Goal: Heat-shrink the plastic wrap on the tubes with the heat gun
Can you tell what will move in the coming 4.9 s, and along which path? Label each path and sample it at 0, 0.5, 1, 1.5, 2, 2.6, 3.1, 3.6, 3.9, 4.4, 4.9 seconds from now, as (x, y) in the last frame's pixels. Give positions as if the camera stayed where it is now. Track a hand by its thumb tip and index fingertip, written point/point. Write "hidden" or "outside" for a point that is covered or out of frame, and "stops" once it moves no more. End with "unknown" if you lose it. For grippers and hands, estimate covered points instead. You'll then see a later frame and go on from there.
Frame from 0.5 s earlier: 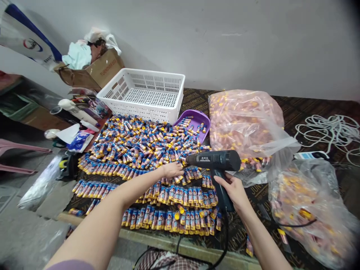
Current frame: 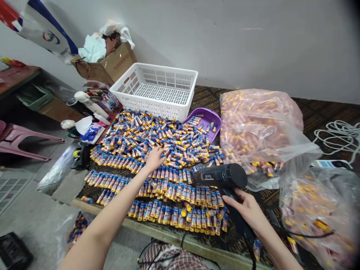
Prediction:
black heat gun: (224, 179) (198, 176) (283, 208) (277, 200) (205, 178) (164, 171) (245, 229) (234, 221) (208, 192) (173, 174) (228, 191)
left hand: (165, 157)/(166, 151) (145, 166)/(146, 162) (168, 171)/(167, 167) (163, 186)/(161, 181) (139, 196)/(140, 190) (123, 177)/(126, 173) (166, 170)/(174, 173) (160, 171)/(166, 175) (161, 162)/(167, 164) (151, 157)/(154, 156) (162, 159)/(165, 159)
right hand: (224, 196)/(221, 191) (197, 192)/(196, 186) (281, 225)/(275, 220) (278, 216)/(270, 211) (205, 195)/(201, 188) (158, 187)/(165, 183) (227, 242)/(233, 243) (219, 232)/(224, 234) (197, 205)/(201, 207) (166, 187)/(169, 185) (214, 204)/(222, 203)

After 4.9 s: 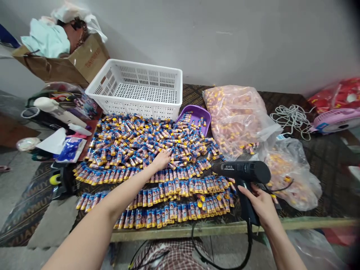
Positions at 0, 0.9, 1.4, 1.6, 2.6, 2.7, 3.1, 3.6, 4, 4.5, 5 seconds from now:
black heat gun: (245, 174) (172, 170) (231, 183) (228, 190) (158, 173) (152, 173) (127, 172) (192, 172) (181, 173) (195, 171) (145, 149)
left hand: (169, 161)/(170, 161) (120, 192)/(125, 187) (146, 183)/(163, 179) (149, 181)/(161, 183) (89, 171)/(91, 168) (79, 181)/(81, 178) (82, 189)/(87, 186) (140, 177)/(129, 163) (138, 177)/(135, 164) (135, 148)/(122, 136) (67, 192)/(66, 187)
right hand: (239, 187)/(240, 184) (173, 184)/(172, 182) (226, 198)/(229, 193) (220, 206)/(223, 203) (153, 188)/(158, 185) (147, 189)/(153, 184) (121, 188)/(130, 182) (185, 191)/(190, 185) (177, 190)/(180, 184) (189, 189)/(193, 185) (137, 164)/(145, 160)

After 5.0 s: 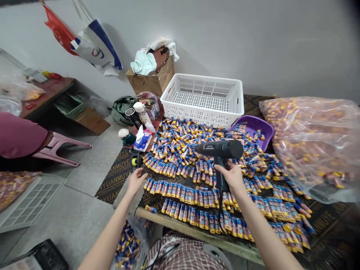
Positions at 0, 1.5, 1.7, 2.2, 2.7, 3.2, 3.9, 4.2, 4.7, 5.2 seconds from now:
black heat gun: (222, 152) (236, 185) (236, 189) (211, 177) (180, 164) (193, 157) (171, 166) (203, 173) (188, 168) (169, 164)
left hand: (147, 173)/(144, 169) (175, 174)/(169, 159) (173, 173)/(170, 162) (182, 149)/(175, 139) (137, 174)/(137, 172) (143, 181)/(144, 179) (143, 173)/(148, 169) (161, 169)/(153, 158) (160, 169)/(161, 159) (143, 159)/(144, 157)
right hand: (216, 164)/(217, 162) (226, 202)/(231, 199) (227, 204)/(231, 201) (206, 193)/(208, 189) (178, 178)/(179, 173) (188, 171)/(191, 166) (170, 181)/(172, 178) (198, 191)/(202, 187) (184, 186)/(188, 181) (167, 178)/(168, 173)

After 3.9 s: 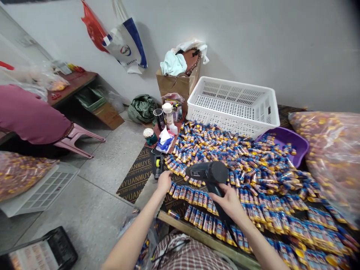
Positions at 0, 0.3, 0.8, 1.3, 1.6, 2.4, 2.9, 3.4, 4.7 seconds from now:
black heat gun: (209, 175) (246, 188) (231, 181) (206, 173) (196, 163) (217, 178) (258, 195) (324, 227) outside
left hand: (169, 177)/(173, 174) (184, 174)/(176, 162) (184, 174)/(185, 164) (171, 163)/(170, 161) (144, 189)/(144, 188) (162, 186)/(163, 184) (174, 183)/(174, 181) (180, 190)/(178, 187) (237, 204)/(227, 195)
right hand: (211, 193)/(209, 189) (243, 208)/(244, 203) (230, 201)/(230, 196) (207, 190)/(205, 183) (196, 178)/(195, 173) (217, 195)/(217, 189) (252, 214)/(252, 208) (319, 247)/(315, 241) outside

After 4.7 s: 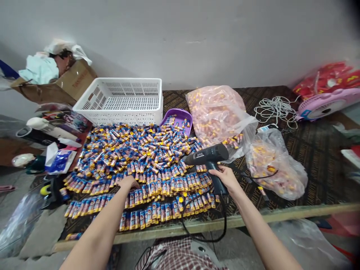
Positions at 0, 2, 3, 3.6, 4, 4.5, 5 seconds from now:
black heat gun: (210, 158) (226, 170) (240, 173) (225, 168) (218, 166) (217, 166) (212, 172)
handful of blue and yellow tubes: hidden hidden hidden (170, 163) (156, 167) (142, 183) hidden
left hand: (139, 188)/(133, 184) (137, 158)/(141, 159) (177, 170)/(171, 161) (176, 171)/(170, 161) (154, 156)/(161, 156) (142, 172)/(142, 160) (124, 156)/(127, 158)
right hand: (207, 170)/(208, 167) (224, 180)/(225, 174) (235, 183)/(236, 177) (224, 179)/(223, 172) (216, 177)/(216, 174) (212, 180)/(211, 174) (211, 183)/(210, 178)

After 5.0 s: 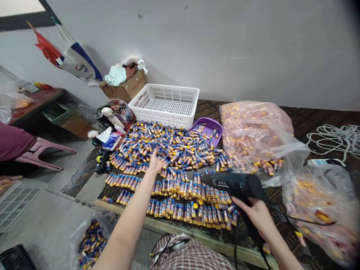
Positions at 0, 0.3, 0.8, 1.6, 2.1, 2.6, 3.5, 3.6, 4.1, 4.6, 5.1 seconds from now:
black heat gun: (237, 187) (210, 175) (184, 169) (281, 216) (306, 219) (332, 222) (332, 243) outside outside (325, 230) (260, 174)
small blue and yellow tube: (267, 248) (267, 248) (267, 248) (267, 248) (267, 248) (267, 248) (267, 248) (267, 248) (266, 239) (226, 167) hidden
left hand: (157, 149)/(158, 151) (134, 174)/(136, 172) (121, 192)/(122, 190) (170, 206)/(167, 202) (180, 224)/(175, 218) (184, 228)/(178, 221) (227, 227)/(227, 225) (243, 227)/(242, 225) (269, 245)/(263, 235) (229, 177)/(227, 170) (187, 192)/(184, 188)
right hand: (234, 198)/(233, 193) (209, 185)/(208, 181) (183, 180)/(183, 177) (280, 231)/(273, 223) unknown

